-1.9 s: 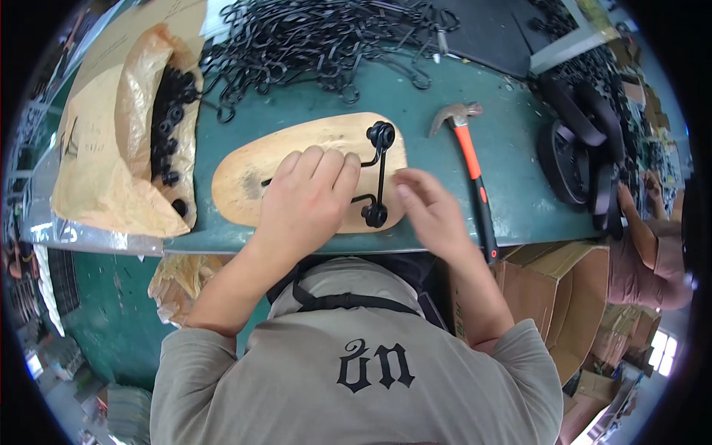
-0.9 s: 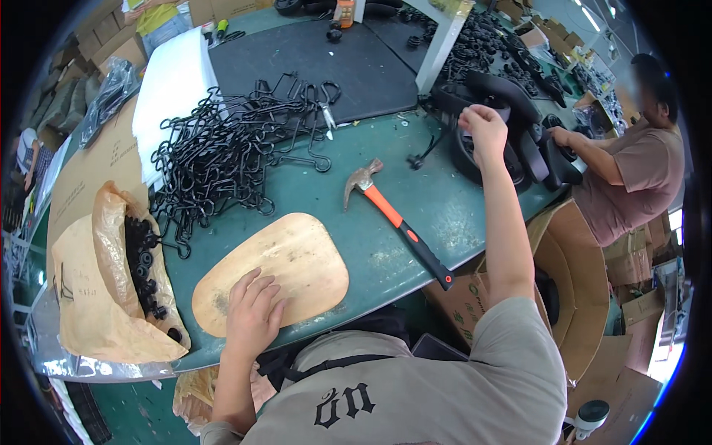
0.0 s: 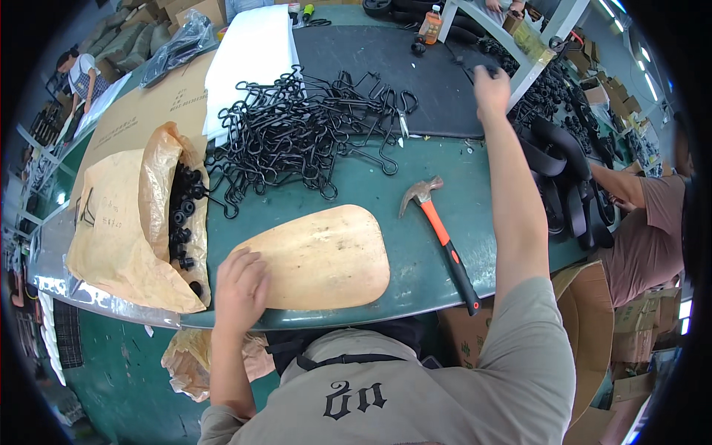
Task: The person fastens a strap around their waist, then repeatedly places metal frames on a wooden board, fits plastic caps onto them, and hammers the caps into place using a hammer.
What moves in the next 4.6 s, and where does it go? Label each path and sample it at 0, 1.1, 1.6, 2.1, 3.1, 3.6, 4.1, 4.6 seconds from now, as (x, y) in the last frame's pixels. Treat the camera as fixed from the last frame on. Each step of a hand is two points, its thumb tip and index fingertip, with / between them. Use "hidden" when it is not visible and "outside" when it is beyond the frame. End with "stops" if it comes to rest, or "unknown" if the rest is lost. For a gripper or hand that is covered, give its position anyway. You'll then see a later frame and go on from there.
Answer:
claw hammer with orange and black handle: (443, 237) (443, 237) (443, 237) (443, 237) (443, 237) (441, 238) (410, 282) (496, 320)
black bent wire frame: hidden hidden hidden (281, 202) (301, 256) (308, 252) stops
black plastic cap: hidden (322, 257) (370, 271) (384, 264) (349, 277) (338, 274) stops
left hand: (263, 277)/(260, 266) (309, 251)/(302, 242) (322, 200)/(325, 190) (240, 136)/(256, 140) (295, 228)/(286, 246) (306, 226)/(291, 250) (302, 227)/(293, 247) (302, 224)/(296, 243)
right hand: (474, 71)/(486, 71) (316, 270)/(310, 244) (363, 282)/(365, 263) (377, 275)/(379, 253) (352, 286)/(349, 258) (431, 244)/(445, 227) (411, 307)/(411, 315) (440, 334)/(427, 329)

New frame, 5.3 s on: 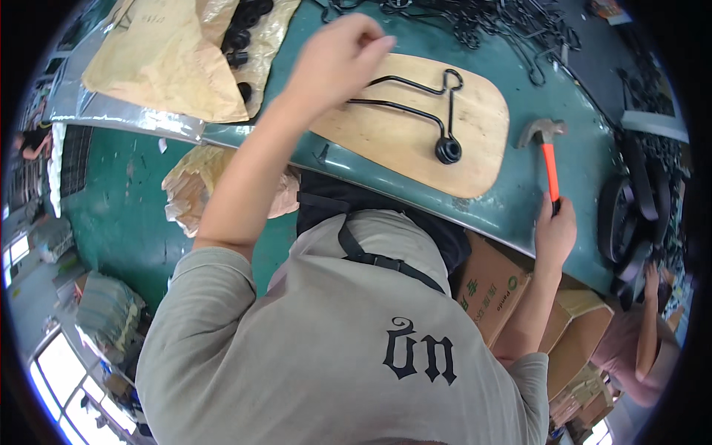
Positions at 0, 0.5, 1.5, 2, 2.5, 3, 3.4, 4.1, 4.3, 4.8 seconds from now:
black plastic cap: hidden hidden hidden hidden hidden hidden hidden outside outside (487, 124)
brown paper bag of caps: (184, 58) (184, 58) (196, 19) (202, 15) (187, 9) (180, 12) outside (186, 5) stops
left hand: (384, 44)/(371, 49) (286, 200)/(281, 185) (255, 98)/(246, 88) (234, 62)/(213, 52) (209, 46)/(189, 40) (223, 45)/(210, 54) (195, 10)/(173, 20) outside outside (458, 94)/(468, 110)
right hand: (546, 197)/(552, 203) (504, 159)/(513, 147) (479, 171)/(489, 157) (370, 363)/(369, 360) (489, 207)/(508, 191) (461, 189)/(466, 179) (466, 179)/(470, 172) (456, 191)/(461, 183) (456, 202)/(461, 195) (479, 147)/(507, 111)

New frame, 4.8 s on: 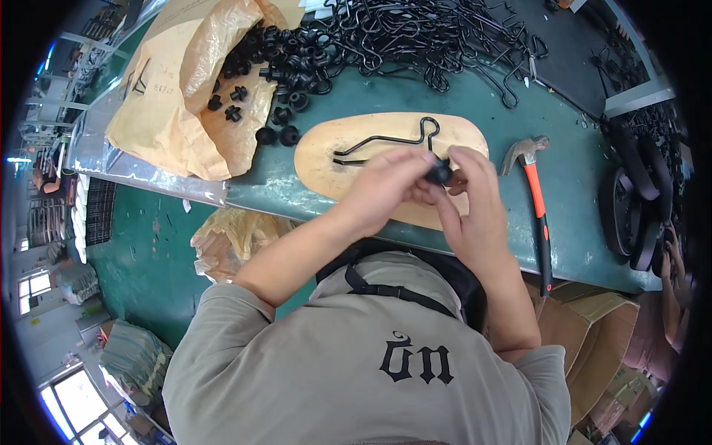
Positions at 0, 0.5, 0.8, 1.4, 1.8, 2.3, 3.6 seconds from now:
claw hammer with orange and black handle: (540, 209) (540, 209) (540, 209) (535, 198) (601, 184) (604, 154) (556, 191)
black bent wire frame: (398, 150) (403, 164) (405, 164) (405, 163) (410, 158) (409, 161) (410, 169)
black plastic cap: (438, 172) (466, 154) (435, 132) stops
left hand: (418, 149)/(432, 159) (400, 139)/(384, 152) (405, 135)/(387, 153) (395, 111)/(382, 107) (389, 109)/(376, 98) (389, 115)/(379, 106) (396, 169)/(395, 153)
right hand: (442, 192)/(456, 156) (460, 162)/(462, 138) (451, 156)/(453, 130) (532, 209)/(535, 212) (539, 203)/(525, 201) (562, 184)/(547, 186) (549, 192)/(548, 208)

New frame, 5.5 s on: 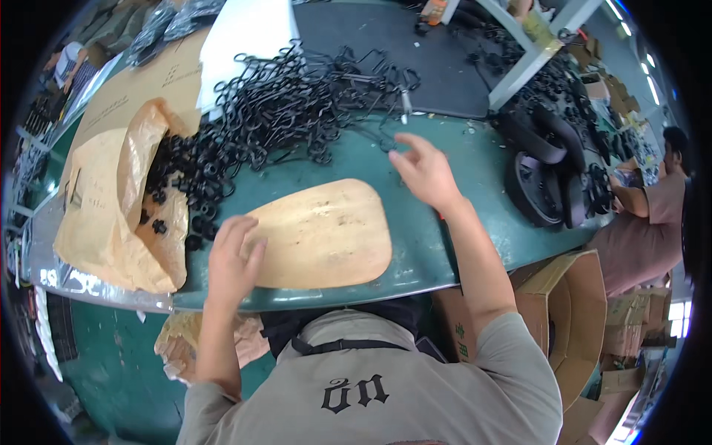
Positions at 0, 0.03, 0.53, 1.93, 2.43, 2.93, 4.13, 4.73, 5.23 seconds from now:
black bent wire frame: hidden hidden hidden (255, 61) (148, 81) (298, 236) (300, 233) (302, 232) (307, 229)
black plastic cap: hidden hidden hidden hidden hidden hidden (277, 217) (348, 248) (331, 265)
left hand: (263, 247)/(255, 228) (259, 241)/(251, 224) (243, 185)/(238, 171) (260, 81)/(251, 84) (143, 84)/(151, 85) (317, 193)/(309, 185) (289, 221)/(275, 197) (295, 207)/(283, 228) (300, 203)/(288, 223)
right hand: (399, 149)/(406, 130) (391, 166)/(396, 144) (414, 210)/(415, 195) (411, 208)/(414, 201) (411, 208)/(413, 202) (331, 256)/(325, 234) (344, 255)/(338, 232) (354, 259)/(355, 240) (425, 222)/(437, 201)

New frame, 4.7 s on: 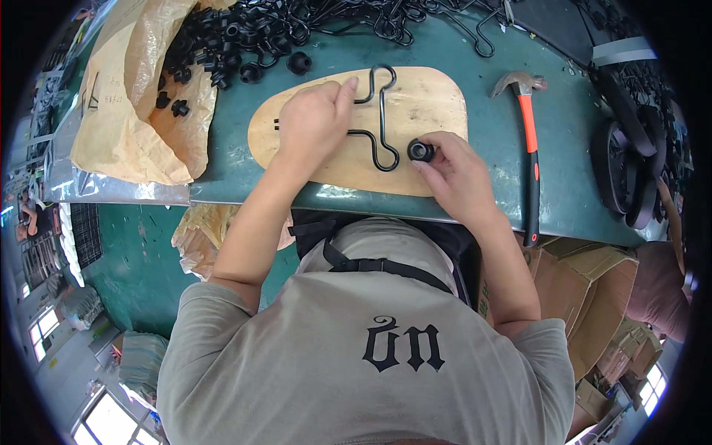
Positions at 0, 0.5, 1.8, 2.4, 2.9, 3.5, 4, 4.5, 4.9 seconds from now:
claw hammer with orange and black handle: (531, 147) (531, 147) (460, 218) (537, 177) (529, 171) (529, 171) (529, 171) (532, 159) (564, 148)
black bent wire frame: (358, 118) (364, 115) (366, 109) (369, 121) (365, 128) (365, 135) (368, 133) (372, 130) (381, 130)
black plastic cap: (419, 150) (393, 172) stops
black plastic cap: hidden hidden hidden (306, 62) (333, 62) (438, 98) (395, 91) stops
left hand: (354, 86)/(333, 110) (360, 82)/(340, 105) (362, 70)/(350, 88) (362, 88)/(350, 99) (344, 65)/(335, 54) (370, 100)/(349, 118) (366, 97)/(351, 113) (340, 80)/(328, 68) (346, 82)/(330, 68)
right hand: (419, 165)/(425, 142) (507, 146)/(528, 128) (458, 230)/(471, 234) (532, 183)/(543, 191) (468, 142)/(477, 122) (434, 114)/(436, 81) (493, 137)/(510, 111) (532, 165)/(518, 178) (517, 171)/(509, 167)

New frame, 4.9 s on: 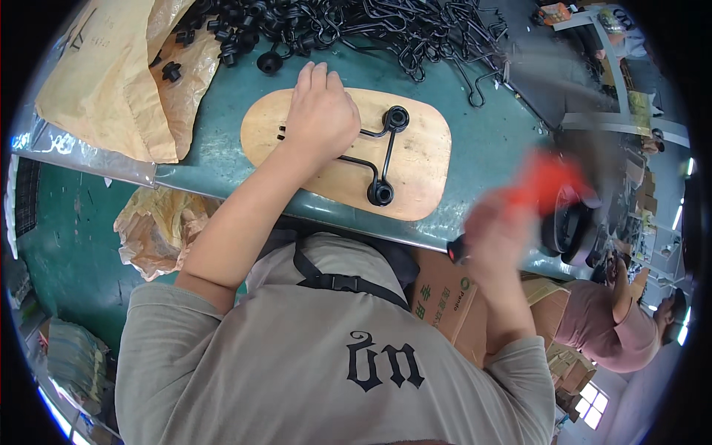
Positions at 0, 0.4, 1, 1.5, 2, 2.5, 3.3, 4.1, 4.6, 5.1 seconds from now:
claw hammer with orange and black handle: (534, 191) (541, 143) (510, 186) (516, 198) (516, 198) (516, 198) (516, 198) (516, 198) (508, 211) (532, 229)
black bent wire frame: (362, 148) (365, 149) (369, 149) (473, 121) hidden hidden hidden hidden hidden hidden
black bent wire frame: hidden hidden hidden hidden (460, 70) (466, 119) (404, 137) (379, 138) (386, 141) (388, 142)
black plastic cap: (380, 194) (380, 194) (380, 194) (510, 177) hidden hidden hidden hidden hidden hidden
black plastic cap: (396, 118) (396, 118) (396, 118) (514, 104) hidden hidden hidden hidden hidden hidden
black plastic cap: (269, 62) (269, 62) (269, 62) (269, 62) (269, 62) (305, 77) (460, 168) (411, 181) stops
left hand: (342, 96)/(329, 79) (343, 102)/(330, 79) (361, 150)/(361, 121) (392, 163)/(412, 131) (285, 105)/(283, 88) (305, 82)/(305, 61) (409, 125)/(401, 117) (387, 107)/(364, 119) (391, 106)/(365, 124) (389, 106)/(365, 126)
right hand: (491, 203)/(482, 199) (506, 165)/(489, 187) (500, 188)/(508, 197) (499, 136)/(492, 145) (454, 83)/(468, 66) (464, 145)/(466, 142) (434, 179)/(452, 151) (449, 184)/(462, 169) (499, 209)/(491, 217) (511, 248)/(499, 247)

